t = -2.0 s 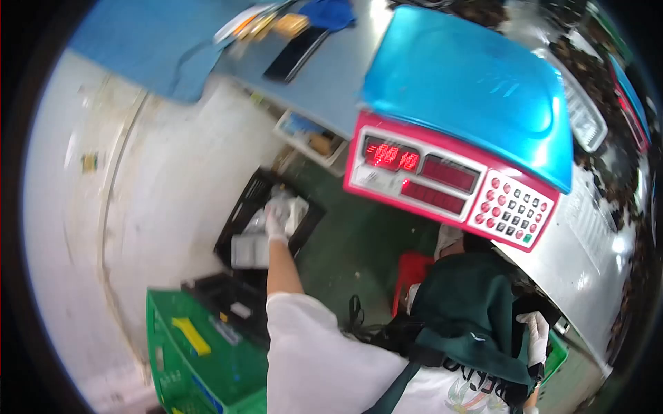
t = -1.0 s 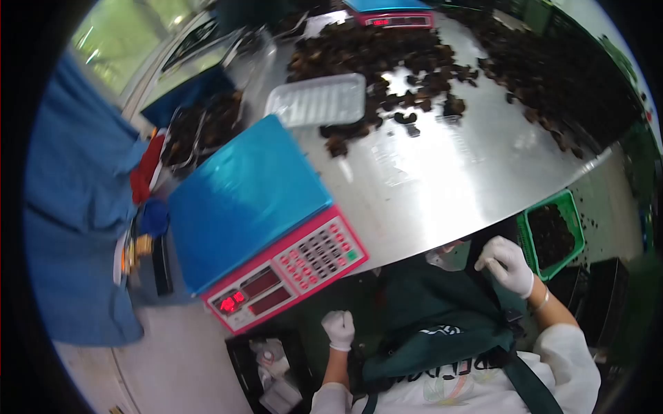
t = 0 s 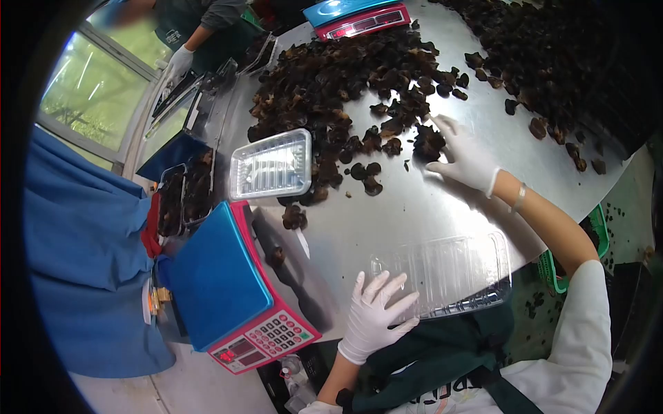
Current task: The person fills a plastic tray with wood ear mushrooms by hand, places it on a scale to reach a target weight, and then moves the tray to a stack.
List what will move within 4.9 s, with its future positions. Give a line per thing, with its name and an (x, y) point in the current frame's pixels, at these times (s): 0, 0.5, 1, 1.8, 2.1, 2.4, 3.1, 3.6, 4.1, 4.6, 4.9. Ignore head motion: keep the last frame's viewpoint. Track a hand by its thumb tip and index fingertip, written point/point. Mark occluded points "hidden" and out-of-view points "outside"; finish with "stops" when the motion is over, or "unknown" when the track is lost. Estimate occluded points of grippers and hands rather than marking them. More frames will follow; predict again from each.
clear plastic tray: (448, 274) (434, 215) (443, 222) (426, 180) (423, 191) (419, 193) (419, 205) (414, 196) (420, 202) (416, 207) (398, 207)
wood ear mushroom cluster: (428, 144) (439, 139) (424, 193) (429, 190) (429, 190) (429, 190) (429, 190) (429, 190) hidden hidden hidden
handful of wood ear mushrooms: hidden hidden hidden hidden (340, 57) (354, 83) (393, 206) (397, 210) (397, 210) hidden hidden
handful of wood ear mushrooms: hidden hidden hidden hidden hidden hidden hidden (351, 107) (436, 176) hidden hidden
left hand: (416, 320)/(413, 295) (417, 263)/(407, 233) (409, 208)/(401, 196) (405, 209)/(391, 187) (415, 211)/(395, 182) (407, 208)/(393, 184) (354, 193)/(348, 173) (337, 191)/(350, 177) (355, 200)/(341, 181) (362, 245)/(368, 254) (345, 264)/(352, 272)
right hand: (438, 153)/(434, 125) (461, 128)/(430, 131) (433, 207)/(414, 159) (390, 61)/(399, 38) (328, 71)/(342, 46) (357, 94)/(347, 80) (407, 225)/(375, 203) (352, 117)/(342, 107) (461, 165)/(444, 149) (486, 175)/(474, 165) (469, 173)/(454, 163)

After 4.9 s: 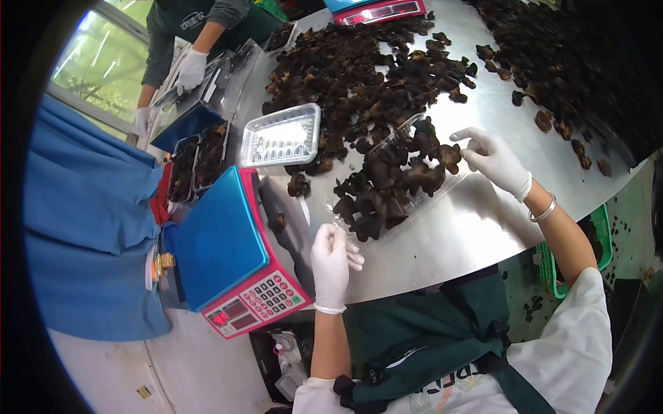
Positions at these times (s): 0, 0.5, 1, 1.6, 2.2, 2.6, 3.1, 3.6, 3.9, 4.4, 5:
clear plastic tray: (397, 179) (265, 221) (227, 234) stops
clear plastic tray: hidden hidden (280, 131) (289, 55) (418, 218) (406, 189) (413, 180) (413, 181) (414, 174) (405, 174) (409, 169)
handful of wood ear mushrooms: hidden hidden hidden hidden hidden (355, 104) (385, 174) (395, 174) stops
wood ear mushroom piece: hidden hidden hidden hidden hidden hidden hidden hidden (355, 82) (217, 177) hidden
left hand: (341, 229)/(347, 237) (219, 279)/(230, 290) (315, 306)/(313, 301) (361, 273)/(358, 263) (387, 271)/(389, 258) (385, 234)/(385, 221) (385, 217)/(382, 208) (384, 219)/(376, 213) stops
right hand: (468, 151)/(454, 142) (307, 172)/(299, 164) (289, 159)/(297, 156) (320, 65)/(317, 58) (410, 96)/(428, 57) (351, 118)/(345, 95) (397, 195)/(374, 170) (320, 124)/(315, 107) (359, 83)/(360, 76) (224, 177)/(220, 169) (303, 109)/(295, 79)

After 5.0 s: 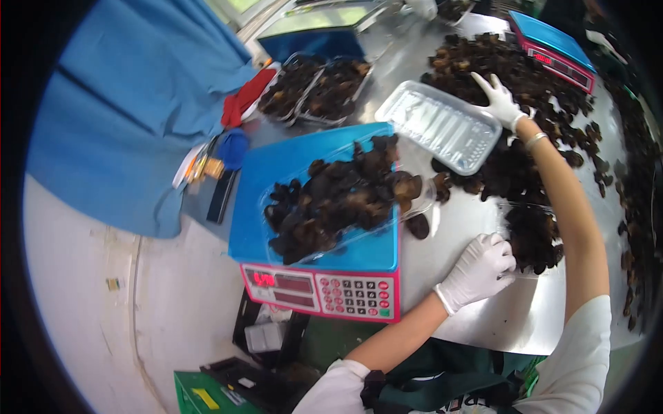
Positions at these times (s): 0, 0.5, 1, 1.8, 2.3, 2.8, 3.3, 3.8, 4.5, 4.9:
clear plastic tray: hidden hidden hidden (468, 133) (454, 105) (546, 189) (548, 175) (542, 178) (539, 184) (538, 187)
handful of wood ear mushrooms: hidden (505, 109) (574, 234) (586, 229) hidden hidden hidden hidden hidden hidden
handful of wood ear mushrooms: hidden hidden hidden hidden hidden hidden hidden (511, 94) (548, 182) (548, 182)
left hand: (509, 278)/(505, 271) (509, 275)/(506, 271) (513, 282)/(512, 272) (511, 250)/(495, 256) (514, 250)/(496, 256) (509, 239)/(488, 190) (504, 199)/(477, 170) (502, 206)/(482, 171) stops
right hand: (468, 109)/(473, 74) (498, 118)/(500, 111) (571, 250)/(571, 242) (500, 190)/(499, 174) (470, 141)/(471, 139) (579, 234)/(579, 218) (527, 78)/(547, 62) (513, 108)/(506, 87) (525, 130)/(516, 99) (505, 134)/(502, 125)

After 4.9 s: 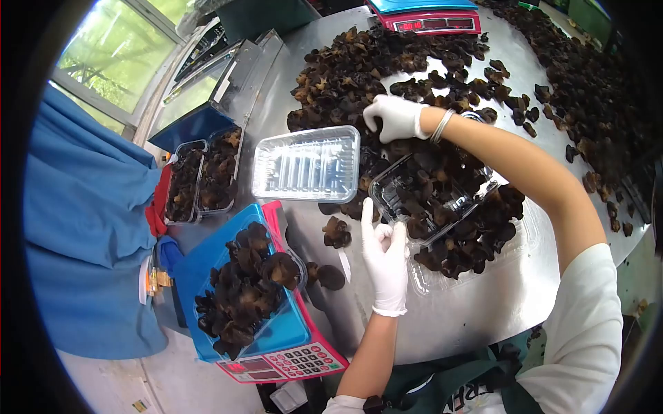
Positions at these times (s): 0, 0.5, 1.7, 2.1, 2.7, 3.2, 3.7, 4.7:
clear plastic tray: (248, 289) (248, 289) (243, 293) (255, 320) (217, 312) (177, 252) (166, 207) (270, 93)
clear plastic tray: (432, 189) (433, 187) (438, 177) stops
handful of wood ear mushrooms: (375, 126) (452, 171) hidden hidden hidden hidden hidden hidden
left hand: (400, 224)/(367, 200) (401, 224)/(368, 200) (207, 341)/(214, 341) (232, 371)/(240, 368) (211, 369)/(206, 348) (169, 319)/(165, 300) (156, 266)/(157, 246) (244, 104)/(256, 103)
right hand: (386, 138)/(379, 130) (477, 167)/(454, 158) (327, 272)/(313, 247) (287, 281)/(280, 261) (462, 318)/(448, 313) (483, 322)/(477, 321) (481, 322)/(475, 323) (511, 296)/(504, 291)

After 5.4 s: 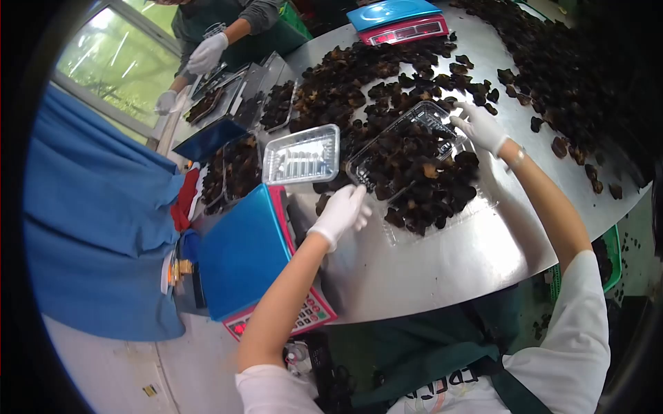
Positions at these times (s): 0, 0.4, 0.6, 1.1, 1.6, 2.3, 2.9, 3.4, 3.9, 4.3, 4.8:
clear plastic tray: (404, 153) (386, 152) (378, 152) (273, 242) (265, 252) stops
handful of wood ear mushrooms: hidden hidden hidden hidden hidden (407, 124) (287, 220) (280, 218) (280, 218) (280, 218) hidden
left hand: (363, 186)/(366, 202) (332, 180)/(336, 191) (320, 184)/(325, 195) (224, 280)/(233, 291) (383, 315)/(380, 310) (395, 294)/(391, 294) (394, 294)/(390, 297) (394, 296)/(389, 299) (391, 296)/(388, 301) (396, 292)/(392, 296) (394, 293)/(391, 297)
right hand: (454, 117)/(454, 107) (437, 114)/(435, 111) (428, 118)/(426, 115) (312, 198)/(309, 193) (393, 127)/(389, 107) (400, 135)/(394, 123) (286, 242)/(250, 229) (284, 202)/(278, 199) (328, 182)/(323, 180) (339, 240)/(325, 229) (277, 199)/(259, 189)

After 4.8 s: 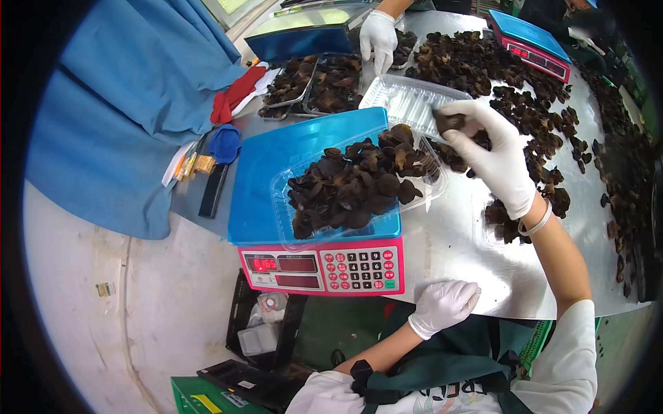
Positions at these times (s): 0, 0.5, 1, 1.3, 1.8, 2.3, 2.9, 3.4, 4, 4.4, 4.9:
clear plastic tray: (525, 215) (525, 215) (525, 215) (525, 215) (525, 215) (525, 215) (525, 215) (525, 215) (525, 210) (488, 192) (359, 203)
clear plastic tray: (356, 185) (356, 185) (356, 185) (356, 185) (345, 205) (350, 140) (384, 29) (394, 40) stops
left hand: (474, 288)/(471, 290) (474, 291)/(469, 294) (444, 322)/(443, 318) (256, 241)/(256, 238) (288, 269)/(293, 269) (293, 211)/(306, 170) (375, 44)/(378, 40) (373, 36)/(375, 44) (485, 218)/(479, 221) (421, 213)/(415, 223) (236, 234)/(250, 244)
right hand: (454, 132)/(443, 110) (467, 161)/(450, 151) (507, 296)/(505, 293) (510, 293)/(508, 289) (512, 292)/(510, 289) (511, 293)/(511, 289) (546, 280)/(540, 280) (538, 285)/(536, 281) (569, 230)/(566, 220) (559, 206)/(550, 190) (471, 180)/(447, 175)

